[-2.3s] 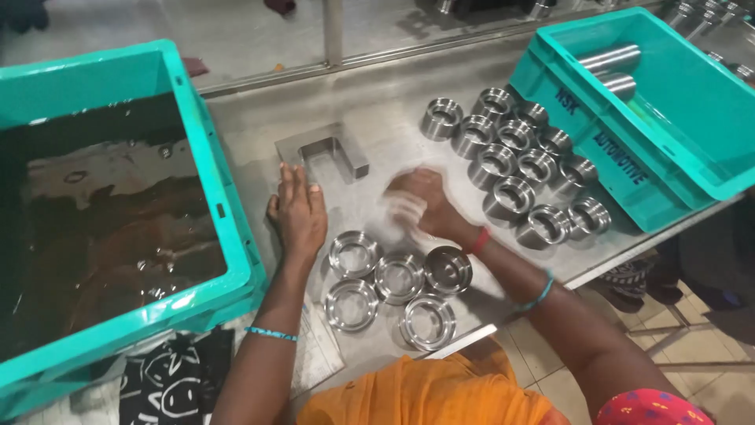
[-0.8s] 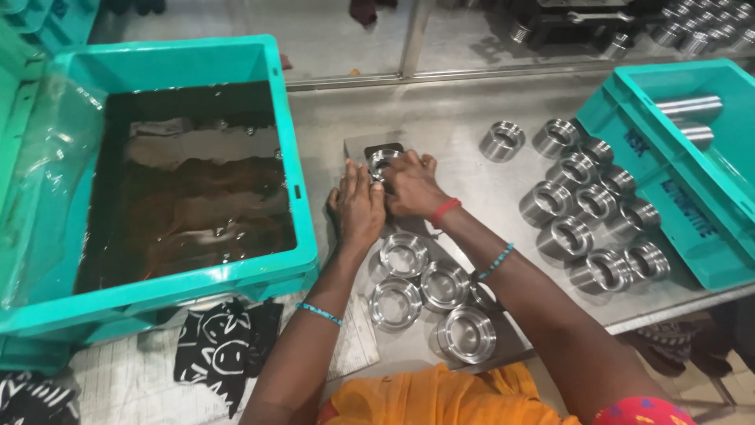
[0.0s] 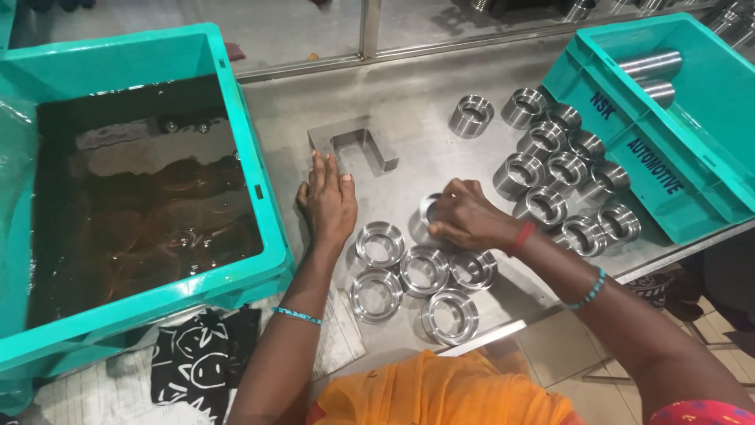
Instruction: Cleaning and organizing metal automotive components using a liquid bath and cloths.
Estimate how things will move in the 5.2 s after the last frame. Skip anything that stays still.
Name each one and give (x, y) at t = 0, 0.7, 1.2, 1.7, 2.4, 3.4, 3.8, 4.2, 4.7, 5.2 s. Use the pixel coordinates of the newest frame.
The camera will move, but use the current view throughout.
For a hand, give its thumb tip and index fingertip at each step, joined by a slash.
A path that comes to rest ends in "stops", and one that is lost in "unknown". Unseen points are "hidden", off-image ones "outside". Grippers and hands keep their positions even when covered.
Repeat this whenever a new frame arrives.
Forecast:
steel ring: (439, 214) (457, 238) (457, 238) (457, 238) (457, 238) hidden hidden hidden hidden hidden
steel ring: (471, 116) (465, 149) (365, 177) (351, 161) (363, 192) (376, 208) (107, 117) (71, 169) hidden hidden
steel ring: (380, 246) (380, 246) (380, 246) (380, 246) (380, 246) (421, 240) (190, 159) (140, 180) hidden hidden
steel ring: (423, 270) (423, 270) (423, 270) (423, 270) (423, 270) (454, 245) (158, 95) (110, 144) hidden hidden
left hand: (348, 178)/(329, 156) (350, 178)/(332, 155) (350, 181)/(332, 160) (350, 181)/(331, 160) (354, 182)/(336, 161) (270, 396)/(279, 348) (240, 388)/(240, 358) (227, 376)/(235, 355) (218, 383)/(218, 355) (216, 374)/(215, 343)
right hand: (429, 233)/(433, 228) (466, 164)/(461, 157) (376, 203)/(369, 201) (356, 185)/(344, 166) (367, 211)/(370, 195) (416, 233)/(394, 210) (166, 149)/(132, 127) (113, 182)/(100, 171) (17, 79)/outside (222, 184)/(203, 171)

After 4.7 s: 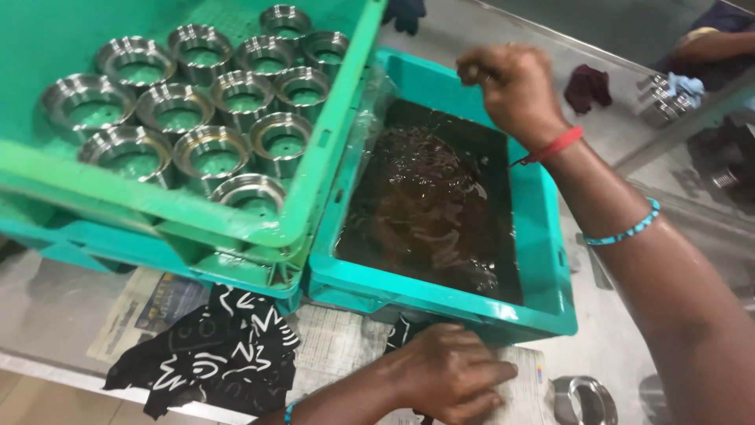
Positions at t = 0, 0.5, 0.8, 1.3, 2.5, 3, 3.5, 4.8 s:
steel ring: hidden hidden (653, 388) (648, 398) (505, 110) (483, 147) hidden hidden
steel ring: outside outside outside outside (530, 161) hidden hidden hidden
left hand: (495, 401)/(506, 376) (494, 391)/(507, 364) (494, 382)/(510, 357) (491, 393)/(503, 367) (499, 401)/(510, 375) (502, 403)/(512, 378) (492, 398)/(505, 375) (495, 397)/(505, 372)
right hand: (486, 78)/(459, 73) (582, 234)/(571, 215) (699, 398)/(686, 383) outside/(666, 400) (530, 139)/(512, 127) (495, 151)/(477, 147) (539, 161)/(526, 151) outside/(582, 406)

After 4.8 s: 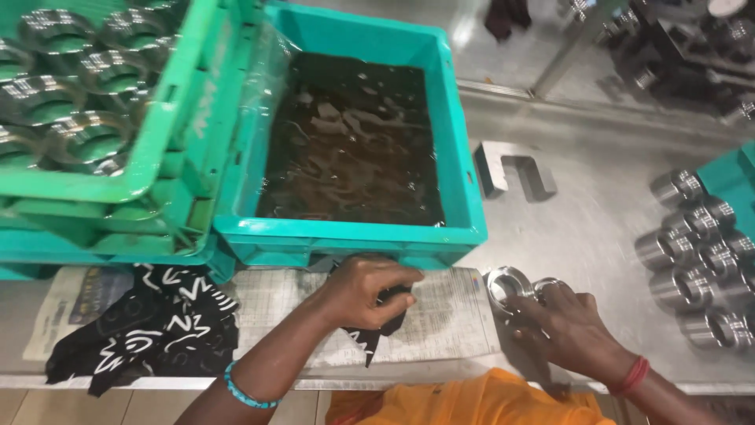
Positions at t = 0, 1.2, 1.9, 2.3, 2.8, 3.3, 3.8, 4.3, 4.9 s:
large black patterned cloth: (147, 328) (147, 328) (147, 328) (147, 328) (147, 328) (147, 328) (147, 328) (147, 328) (168, 300)
steel ring: (508, 289) (306, 54) (325, 63) hidden hidden hidden hidden hidden hidden
steel ring: (550, 296) (334, 54) (352, 64) (351, 63) (334, 62) hidden hidden hidden hidden
left hand: (409, 301)/(417, 278) (421, 305)/(432, 290) (420, 307)/(426, 293) (423, 306)/(426, 293) (417, 301)/(421, 289) (427, 300)/(424, 290) (411, 291)/(417, 266) (291, 303)/(289, 276) (171, 309)/(145, 285)
right hand: (520, 336)/(506, 297) (309, 71)/(310, 55) (369, 79)/(346, 66) (367, 80)/(348, 63) (349, 78)/(348, 65) (391, 49)/(370, 48) (419, 133)/(384, 114) (448, 183)/(419, 174) (475, 209)/(462, 173)

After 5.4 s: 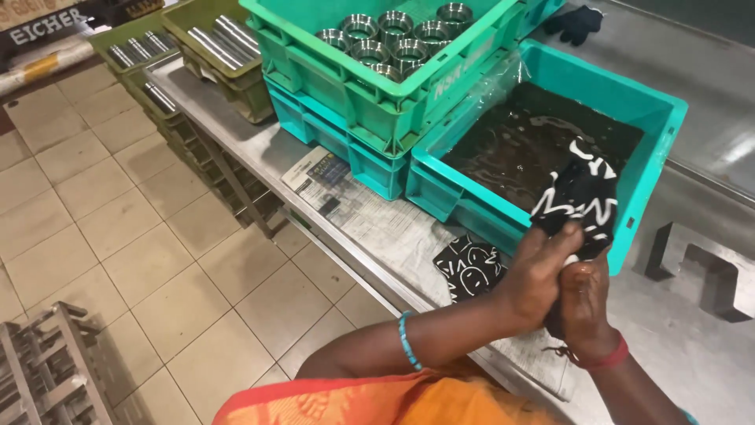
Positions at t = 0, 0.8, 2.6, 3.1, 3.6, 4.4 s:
U-shaped steel gauge: (702, 260) (702, 260) (702, 260) (702, 260) (702, 260) (733, 265)
large black patterned cloth: (578, 207) (602, 231) hidden hidden hidden (359, 219)
left hand: (578, 248)/(587, 240) (585, 227)/(579, 251) unknown
right hand: (581, 272)/(595, 209) (611, 248)/(577, 265) outside outside outside outside

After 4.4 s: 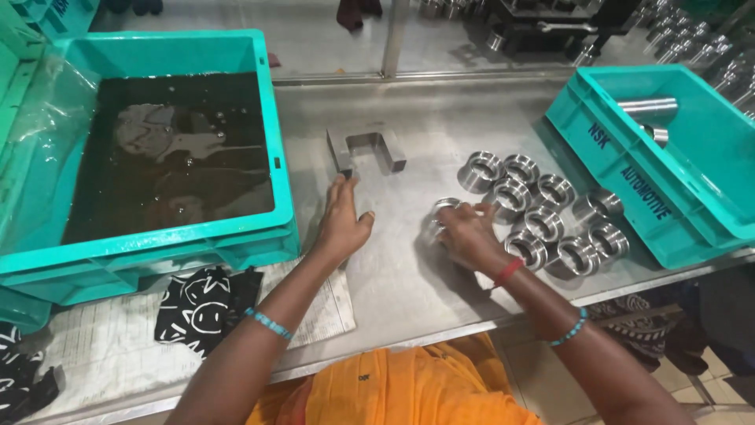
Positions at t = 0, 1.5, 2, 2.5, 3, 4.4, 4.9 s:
U-shaped steel gauge: (365, 142) (379, 161) (378, 156) stops
steel ring: (446, 221) (390, 217) (376, 176) (382, 177) (432, 223) (387, 270) (387, 270)
steel ring: (480, 171) (480, 171) (480, 171) (480, 171) (480, 171) (388, 210) (380, 175)
left hand: (368, 214)/(353, 178) (363, 187)/(353, 162) (358, 197)/(353, 166) (361, 200)/(355, 166) (352, 196)/(352, 165) stops
right hand: (442, 236)/(442, 224) (404, 237)/(399, 230) (397, 198)/(392, 184) (371, 201)/(381, 193) (432, 246)/(439, 235) (400, 233)/(394, 224) (381, 201)/(379, 192)

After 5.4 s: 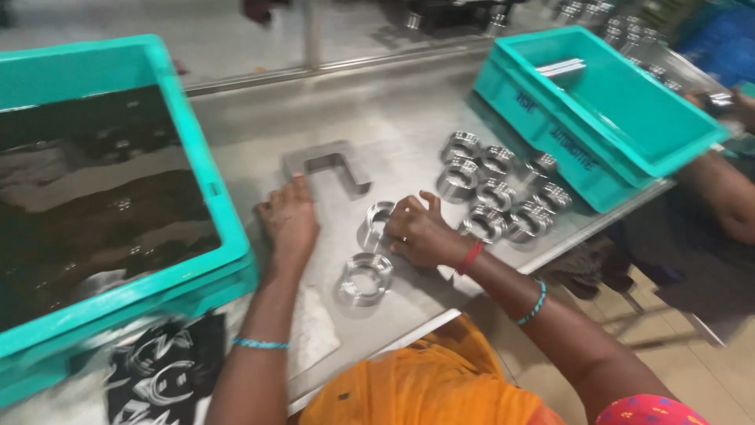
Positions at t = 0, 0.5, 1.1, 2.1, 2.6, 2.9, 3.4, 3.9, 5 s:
steel ring: (366, 279) (366, 279) (366, 279) (366, 279) (357, 284) (348, 320) stops
steel ring: (382, 223) (408, 281) (408, 281) (408, 281) (407, 290) (398, 303) stops
steel ring: (484, 226) (471, 234) (347, 210) (331, 189) (353, 238) (334, 270) stops
steel ring: (458, 178) (458, 178) (458, 178) (458, 178) (458, 178) (458, 178) (407, 207) (325, 185) (443, 263)
right hand: (391, 251)/(387, 238) (455, 235)/(457, 226) (354, 231)/(351, 220) (320, 214)/(328, 199) (363, 294)/(355, 256) (364, 281)/(352, 247) (413, 222)/(413, 212) (333, 216)/(330, 206) (449, 171)/(452, 156)

